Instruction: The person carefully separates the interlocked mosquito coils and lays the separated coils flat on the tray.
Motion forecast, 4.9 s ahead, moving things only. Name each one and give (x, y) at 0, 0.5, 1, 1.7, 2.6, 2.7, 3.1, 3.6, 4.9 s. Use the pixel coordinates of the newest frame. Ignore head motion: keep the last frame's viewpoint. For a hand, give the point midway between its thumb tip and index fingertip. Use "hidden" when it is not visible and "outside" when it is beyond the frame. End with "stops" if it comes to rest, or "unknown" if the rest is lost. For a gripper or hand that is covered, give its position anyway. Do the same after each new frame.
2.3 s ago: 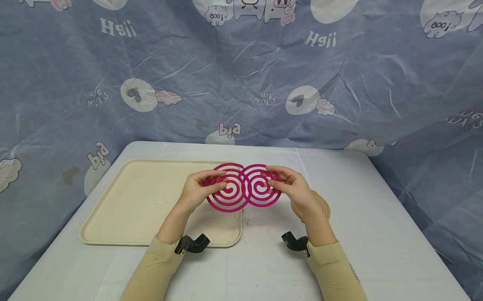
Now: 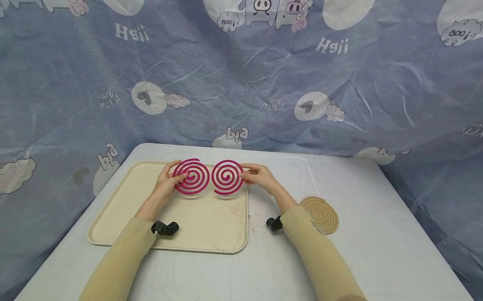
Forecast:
left hand: (189, 166) (188, 171) (190, 171) (195, 161) (293, 186) (299, 190) (306, 203) (309, 206) (305, 202)
right hand: (245, 171) (243, 175) (245, 176) (267, 162) (331, 182) (333, 187) (338, 202) (343, 202) (334, 197)

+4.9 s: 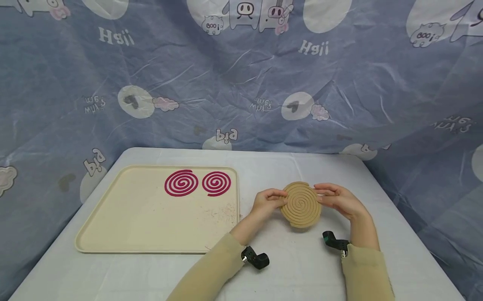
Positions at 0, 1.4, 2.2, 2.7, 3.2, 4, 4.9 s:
interlocked tan mosquito coils: (301, 205) (245, 179) stops
left hand: (293, 198) (241, 176) (246, 178) (246, 178) (247, 175) (248, 176) (249, 180)
right hand: (320, 193) (262, 171) (251, 176) (250, 178) stops

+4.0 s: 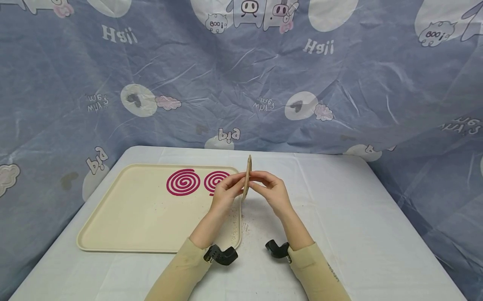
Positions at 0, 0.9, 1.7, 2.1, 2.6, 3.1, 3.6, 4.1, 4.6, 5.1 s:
interlocked tan mosquito coils: (247, 179) (248, 181) (249, 183) (248, 185) (246, 188) (248, 189) stops
left hand: (251, 176) (252, 180) stops

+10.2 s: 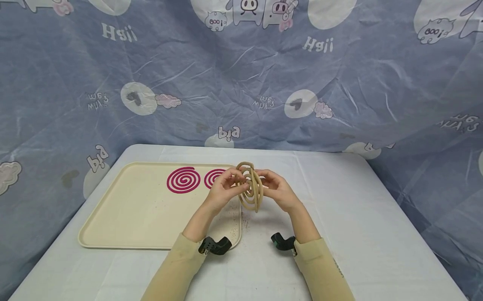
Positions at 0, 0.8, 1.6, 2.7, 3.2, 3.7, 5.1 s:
interlocked tan mosquito coils: (250, 186) (248, 188) (247, 188) (247, 194) (247, 189) (248, 176) (248, 205)
left hand: (250, 184) (251, 185) (248, 186) (237, 184) (238, 177) (234, 166) (242, 192)
right hand: (261, 183) (260, 185) (261, 185) (265, 186) (268, 179) (274, 167) (270, 190)

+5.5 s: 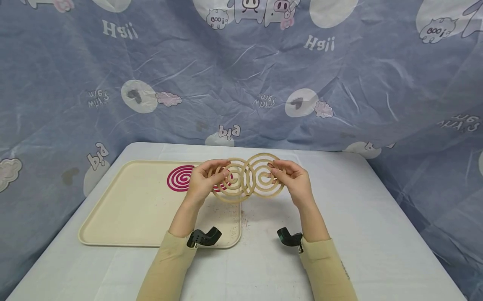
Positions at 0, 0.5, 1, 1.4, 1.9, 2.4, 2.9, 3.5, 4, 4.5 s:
interlocked tan mosquito coils: (248, 177) (249, 195) (252, 199) (254, 184) (257, 177) (259, 178) (264, 198) (260, 184) (256, 192) (256, 182)
left hand: (234, 169) (241, 185) (244, 184) (240, 174) (242, 175) (244, 175) (251, 195) (245, 178) (244, 186) (241, 175)
right hand: (277, 169) (273, 184) (272, 182) (276, 171) (282, 166) (283, 163) (280, 176) (283, 168) (277, 179) (278, 169)

